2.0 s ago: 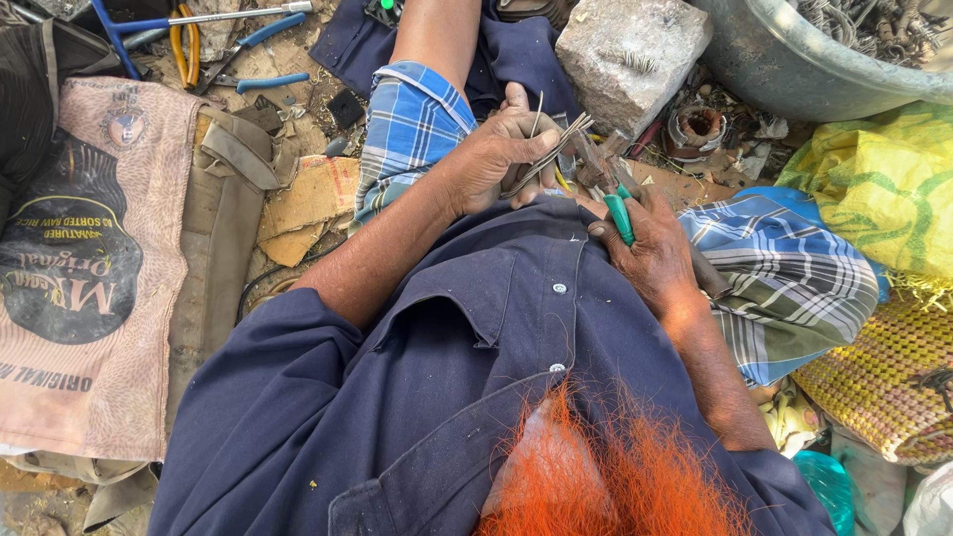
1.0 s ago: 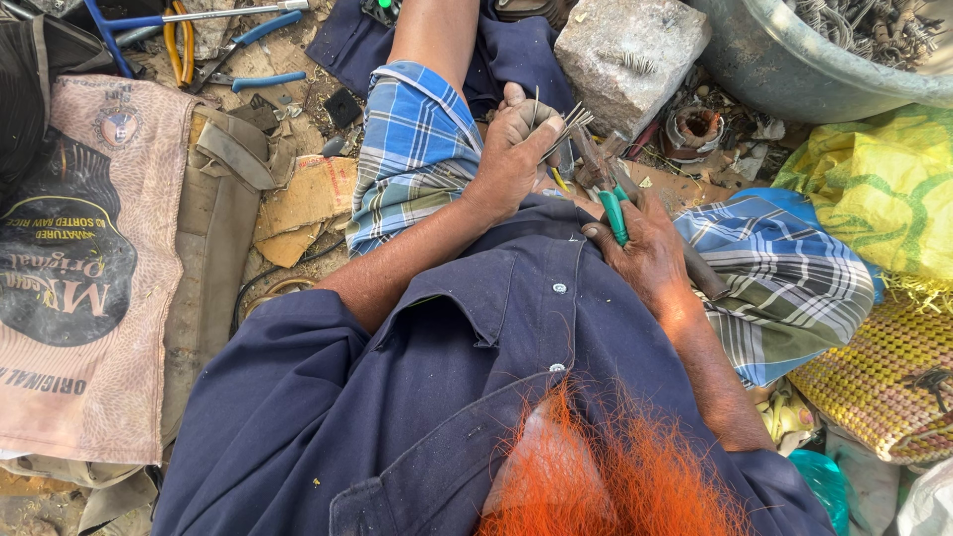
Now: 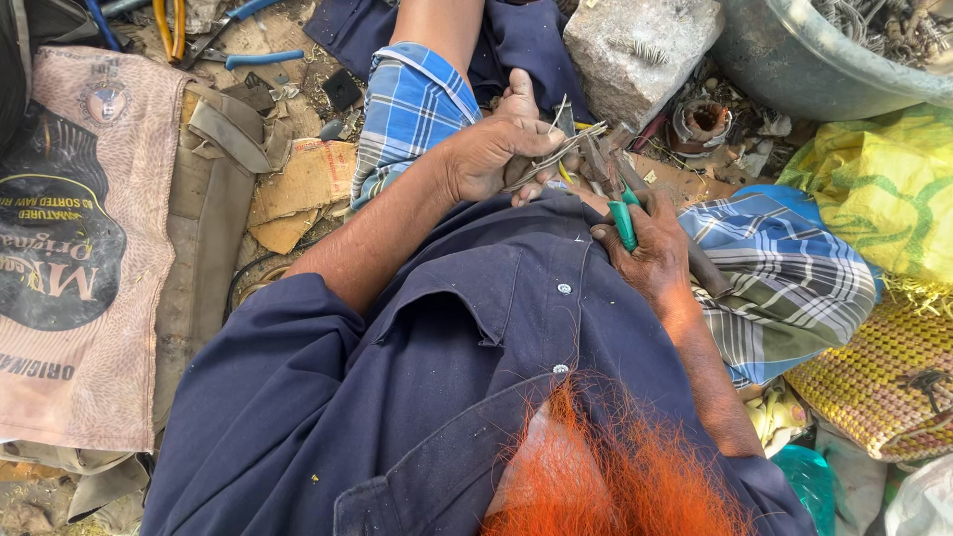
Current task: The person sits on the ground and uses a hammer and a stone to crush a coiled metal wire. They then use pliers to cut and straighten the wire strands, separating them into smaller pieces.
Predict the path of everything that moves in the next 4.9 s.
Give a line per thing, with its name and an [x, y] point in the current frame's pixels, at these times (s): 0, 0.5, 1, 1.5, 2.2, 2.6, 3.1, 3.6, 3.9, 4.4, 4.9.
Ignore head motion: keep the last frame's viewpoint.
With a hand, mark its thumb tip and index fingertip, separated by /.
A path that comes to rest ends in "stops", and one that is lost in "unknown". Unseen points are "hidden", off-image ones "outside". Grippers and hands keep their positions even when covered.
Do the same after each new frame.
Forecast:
green-handled pliers: [614, 195] [605, 192] [597, 194] [615, 169] [623, 135] [652, 120] stops
bundle of grey wire strands: [557, 152] [555, 139] [546, 137] [570, 123] [563, 125] [574, 155] [554, 177] [518, 61] [589, 96] [593, 122] [582, 118]
curved wire strand: hidden hidden hidden hidden hidden hidden hidden [615, 148] [612, 150] [624, 153] [635, 151]
left hand: [557, 129]/[562, 159] [555, 121]/[557, 130] [555, 114]/[553, 133] [548, 154]/[554, 131] [548, 135]/[557, 137] [556, 168]/[552, 162] [548, 153]/[539, 150] [527, 67]/[538, 68] [588, 113]/[611, 118] [585, 114]/[612, 127] [577, 105]/[564, 137]
right hand: [594, 229]/[610, 213] [587, 234]/[606, 218] [588, 233]/[606, 211] [600, 222]/[609, 208] [603, 163]/[610, 117] [568, 188]/[583, 181] [555, 207]/[569, 204] [621, 202]/[618, 199] [610, 206]/[609, 203] [615, 203]/[608, 186] [646, 183]/[623, 198]

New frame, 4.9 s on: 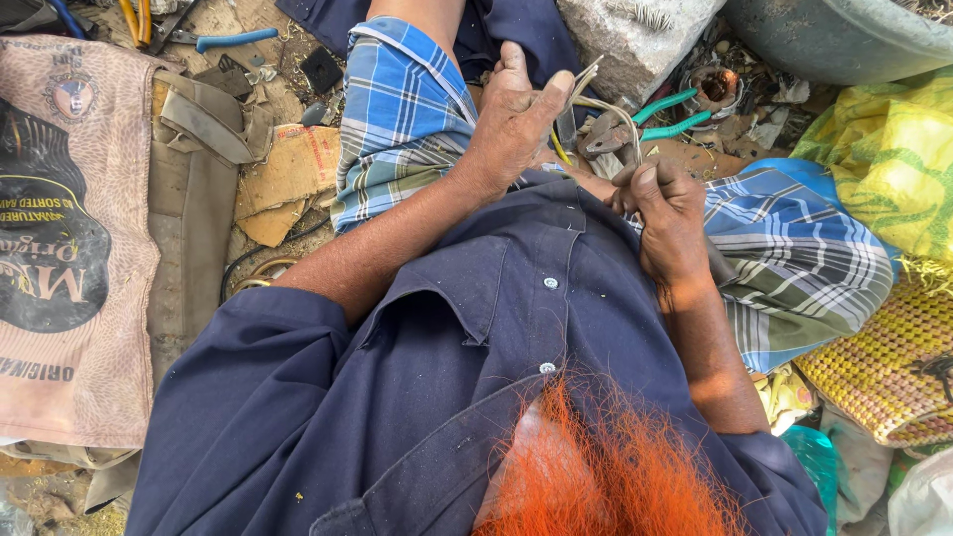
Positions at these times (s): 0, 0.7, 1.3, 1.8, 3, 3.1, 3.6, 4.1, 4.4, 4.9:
bundle of grey wire strands: [573, 95] [629, 147] [612, 91] [613, 49] [616, 74] [615, 78] [612, 99] [609, 84] [609, 88] [589, 91]
curved wire strand: [631, 131] [628, 184] [620, 143] [625, 103] [663, 134] [657, 134] [639, 174] [663, 146] [658, 146] [647, 129]
left hand: [567, 81]/[554, 116] [650, 170]/[601, 179] [643, 106]/[623, 138] [648, 56]/[622, 98] [641, 89]/[631, 108] [634, 95]/[615, 116] [629, 123]/[622, 126] [627, 99]/[631, 116] [628, 102]/[616, 120] [622, 113]/[624, 128]
right hand: [643, 166]/[619, 182] [630, 192]/[622, 208] [618, 148]/[600, 174] [633, 108]/[607, 146] [687, 159]/[680, 152] [678, 158]/[672, 154] [654, 189]/[647, 193] [669, 182]/[649, 187] [669, 170]/[680, 151] [668, 153]/[662, 150]

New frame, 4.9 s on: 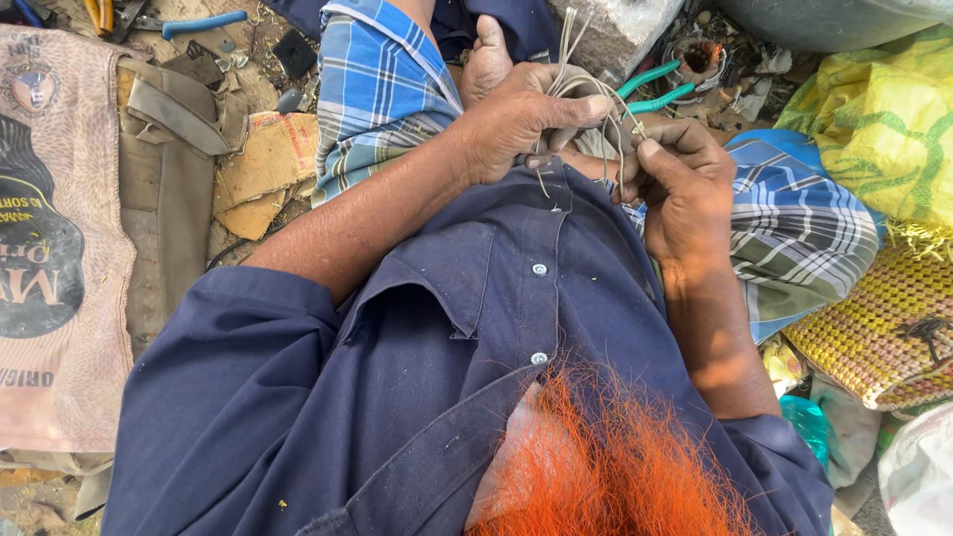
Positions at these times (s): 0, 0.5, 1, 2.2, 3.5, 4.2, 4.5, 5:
bundle of grey wire strands: [569, 82] [579, 109] [541, 100] [537, 93] [593, 95] hidden hidden hidden
curved wire strand: [628, 119] [619, 114] [613, 110] [611, 114] [746, 55] [787, 38] [793, 53] [804, 63]
left hand: [603, 103]/[605, 119] [578, 108]/[595, 139] [545, 82]/[593, 117] [549, 102]/[565, 112] [579, 99]/[579, 99] unknown
right hand: [651, 143]/[645, 139] [639, 132]/[634, 132] [628, 144]/[622, 143] [597, 168]/[600, 160] [734, 116]/[742, 116] [750, 121]/[756, 115] [751, 125]/[757, 120] [762, 136]/[765, 127]

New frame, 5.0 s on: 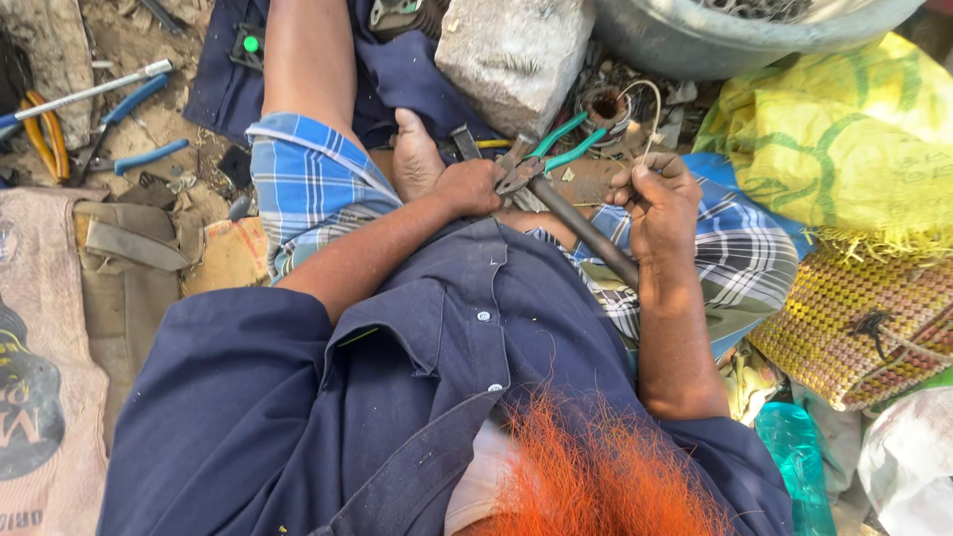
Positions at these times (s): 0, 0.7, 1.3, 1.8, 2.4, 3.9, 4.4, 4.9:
curved wire strand: [655, 101] [655, 111] [624, 124] [654, 151] [724, 244] [723, 253] [720, 253] [715, 255]
left hand: [493, 198]/[498, 186] [429, 67]/[433, 53] [448, 83]/[445, 42] [463, 169]/[451, 155] [464, 165]/[438, 164] [459, 166]/[436, 170] stops
right hand: [641, 165]/[641, 158] [641, 170]/[641, 168] [613, 176]/[615, 173] [674, 192]/[673, 187] [734, 252]/[725, 248] [747, 261]/[737, 255] stops

